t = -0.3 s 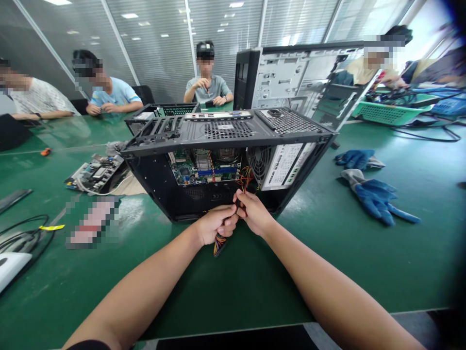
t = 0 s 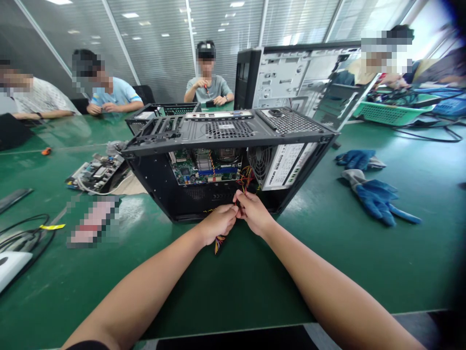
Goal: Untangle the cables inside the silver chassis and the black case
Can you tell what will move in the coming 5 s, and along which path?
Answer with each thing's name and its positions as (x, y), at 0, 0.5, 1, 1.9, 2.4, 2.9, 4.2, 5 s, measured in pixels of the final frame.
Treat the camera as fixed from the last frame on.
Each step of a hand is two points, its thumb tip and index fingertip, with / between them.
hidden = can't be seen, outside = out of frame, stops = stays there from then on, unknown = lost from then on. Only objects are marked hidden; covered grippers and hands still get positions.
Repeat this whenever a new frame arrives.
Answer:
right hand: (235, 189)/(236, 201) (235, 190)/(236, 200) (235, 190)/(235, 200) (235, 190)/(235, 201) (236, 189)/(236, 200) (235, 189)/(236, 200) (236, 189)/(235, 200) (242, 188)/(232, 189)

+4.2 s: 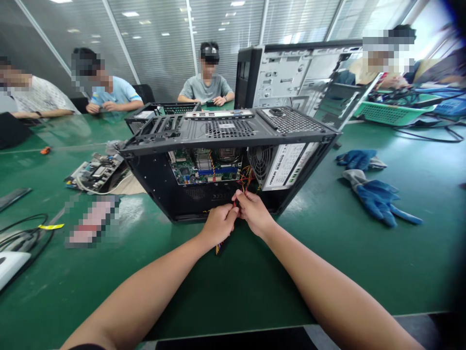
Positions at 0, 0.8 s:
right hand: (236, 189)/(235, 200) (242, 188)/(231, 189)

